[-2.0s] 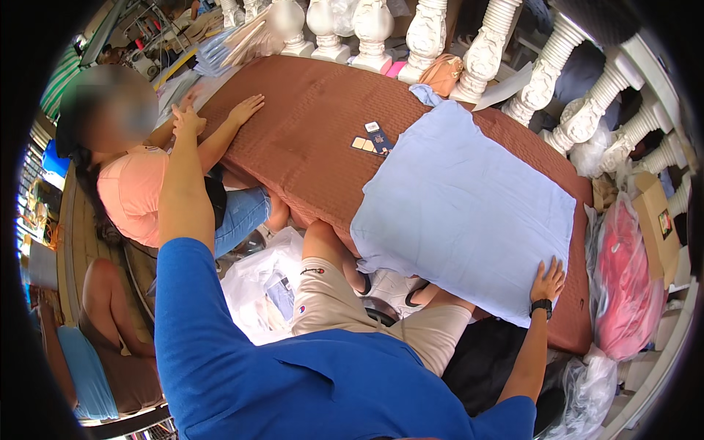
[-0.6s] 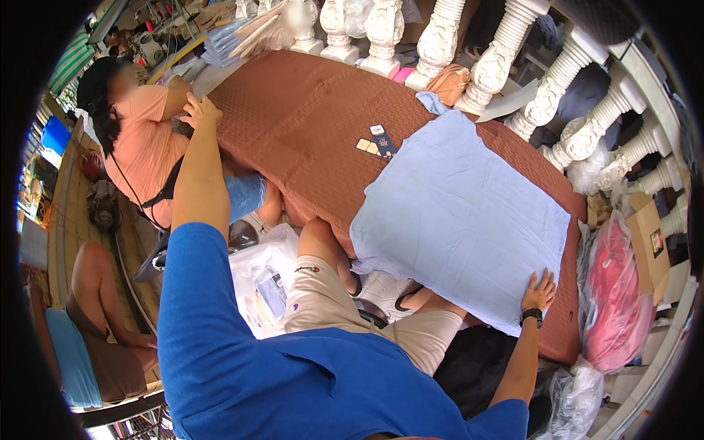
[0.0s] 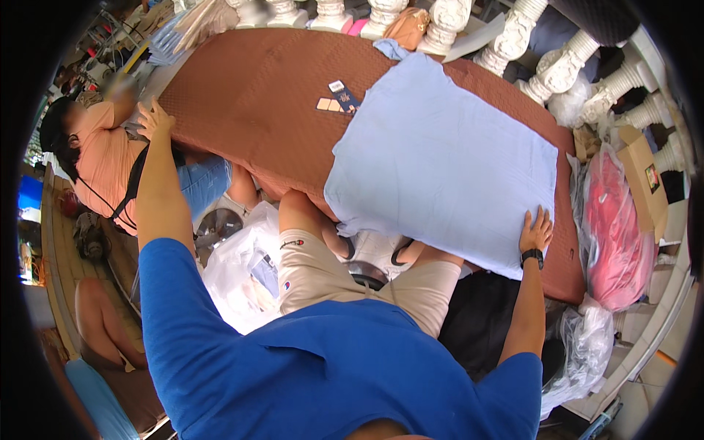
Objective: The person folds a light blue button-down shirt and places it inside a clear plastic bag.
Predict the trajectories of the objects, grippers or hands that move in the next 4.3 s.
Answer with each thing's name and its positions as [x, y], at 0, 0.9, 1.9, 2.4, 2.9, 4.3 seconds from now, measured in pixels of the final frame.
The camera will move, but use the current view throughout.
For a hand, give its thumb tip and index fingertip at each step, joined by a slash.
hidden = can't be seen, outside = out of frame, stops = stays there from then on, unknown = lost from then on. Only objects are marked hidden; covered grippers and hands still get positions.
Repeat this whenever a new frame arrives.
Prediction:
stack of plastic bags with white boards: hidden [122, 58] [307, 97] [301, 87] [413, 99] [588, 335]
left hand: [167, 117]/[155, 96] [252, 109]/[246, 88] [242, 114]/[240, 119] [228, 109]/[231, 103] [309, 118]/[319, 114] [447, 247]/[449, 238]
right hand: [529, 213]/[543, 205] [529, 205]/[546, 194] [311, 111]/[308, 123] [315, 111]/[321, 114] [450, 144]/[439, 134] [590, 358]/[588, 367]

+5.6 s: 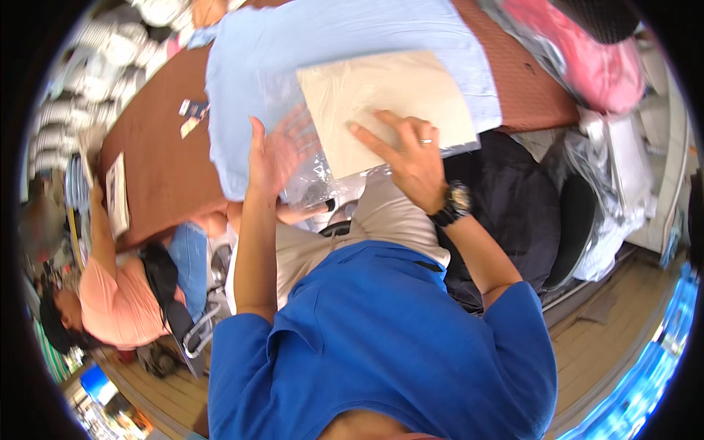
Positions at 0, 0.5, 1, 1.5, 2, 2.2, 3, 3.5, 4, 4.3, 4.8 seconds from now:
clear plastic bag: [357, 123] [299, 151] [307, 153] [307, 155] [274, 121] [196, 69] [298, 136] stops
white and beige cardboard sheet: [385, 110] [317, 138] [335, 136] [342, 139] [291, 127] [241, 73] [313, 125] [321, 123] stops
left hand: [262, 117]/[304, 108] [259, 151]/[246, 140] [251, 125]/[251, 119] [245, 132]/[244, 128] [208, 87]/[206, 85] [161, 107]/[162, 108] [235, 119]/[233, 110] [230, 119]/[229, 119] [233, 141]/[237, 119] [231, 136]/[238, 124] [241, 143]/[245, 137]
right hand: [405, 153]/[365, 125] [296, 167]/[286, 134] [272, 126]/[263, 112] [264, 120]/[264, 116] [237, 83]/[236, 71] [235, 44]/[208, 39] [255, 127]/[245, 117] [257, 125]/[247, 113] [254, 132]/[247, 114] [253, 133]/[244, 114] [259, 128]/[246, 112]

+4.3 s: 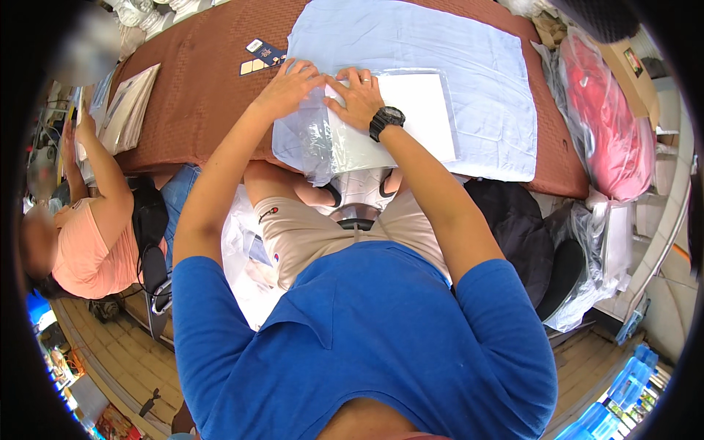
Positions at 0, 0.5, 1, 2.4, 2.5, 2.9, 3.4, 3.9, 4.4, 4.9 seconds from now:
left hand: [303, 92]/[317, 84] [313, 103]/[321, 100] [298, 106]/[306, 102] [302, 140]/[312, 125] [315, 150]/[330, 140] [289, 160]/[298, 155] [312, 170]/[321, 161] [267, 168]/[274, 162] [311, 119]/[300, 106] [336, 107]/[330, 103]
right hand: [328, 100]/[326, 77] [335, 98]/[329, 76] [331, 99]/[325, 78] [327, 102]/[327, 78] [326, 102]/[327, 79] [326, 101]/[325, 78] [325, 102]/[325, 78] [326, 103]/[325, 79] [430, 100]/[450, 90] [454, 94]/[458, 97]

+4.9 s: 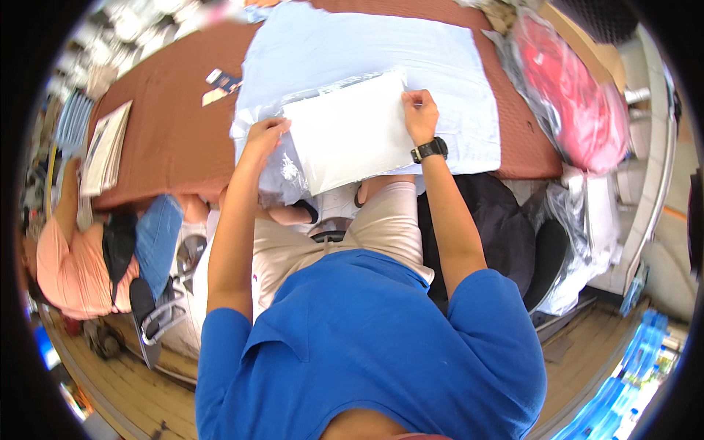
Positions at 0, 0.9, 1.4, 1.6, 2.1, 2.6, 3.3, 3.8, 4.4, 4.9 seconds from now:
clear plastic bag: [336, 134] [585, 215] [595, 219] [588, 202] hidden hidden hidden hidden hidden hidden
white and beige cardboard sheet: [350, 132] [397, 147] [389, 149] [377, 149] [392, 149] [314, 5] [292, 90] stops
left hand: [292, 126]/[287, 123] [342, 119]/[338, 113] [339, 123]/[334, 118] [324, 127]/[319, 122] [339, 125]/[334, 118] [233, 32]/[232, 23] [247, 123]/[249, 111] [247, 123]/[249, 111] [246, 123]/[249, 111] [242, 120]/[241, 117]
right hand: [406, 94]/[410, 96] [635, 206]/[635, 205] [624, 209]/[636, 207] [586, 191]/[597, 194] [581, 146]/[596, 134] [429, 10]/outside [360, 119]/[332, 108] [334, 122]/[325, 102] stops

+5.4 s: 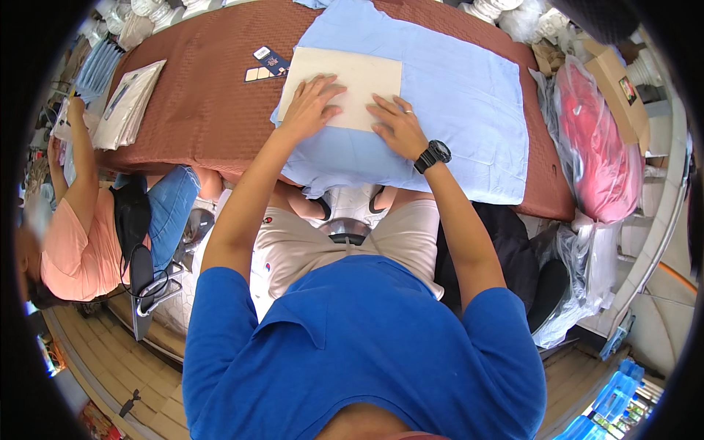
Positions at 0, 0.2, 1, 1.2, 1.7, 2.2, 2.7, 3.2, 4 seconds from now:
light blue shirt: [424, 110] [424, 110] [424, 110] [424, 110] [424, 110] [424, 110] [424, 110] [424, 110] [409, 123]
right hand: [377, 127]/[370, 108] [377, 127]/[370, 108] [326, 186]/[348, 171] [328, 183]/[349, 169] [323, 199]/[333, 186] [326, 224]/[339, 206] [327, 232]/[330, 213] [329, 246]/[334, 209] [327, 225]/[321, 215]

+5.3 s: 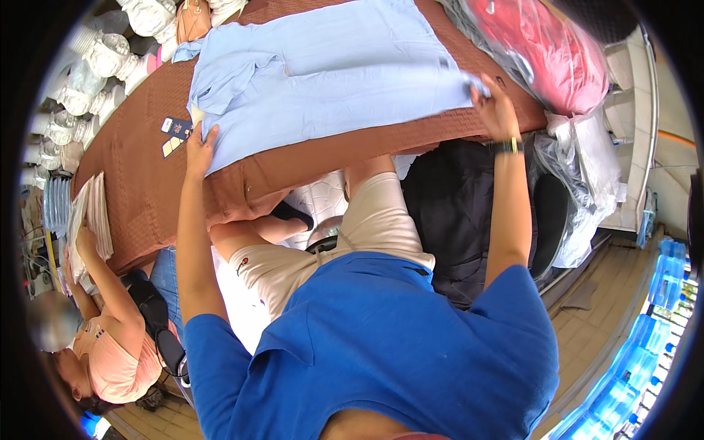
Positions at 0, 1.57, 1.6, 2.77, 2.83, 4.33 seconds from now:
light blue shirt: [330, 82] [324, 94] [322, 71] [314, 82] [316, 81] [322, 83]
left hand: [217, 125]/[213, 118] [220, 122]/[209, 118] [221, 120]/[209, 116] [210, 131]/[218, 121] [210, 130]/[218, 121] [241, 98]/[231, 87]
right hand: [489, 78]/[480, 75] [236, 88]/[231, 73] [218, 96]/[215, 81] [367, 104]/[366, 94] [367, 104]/[367, 93] [243, 33]/[253, 18]

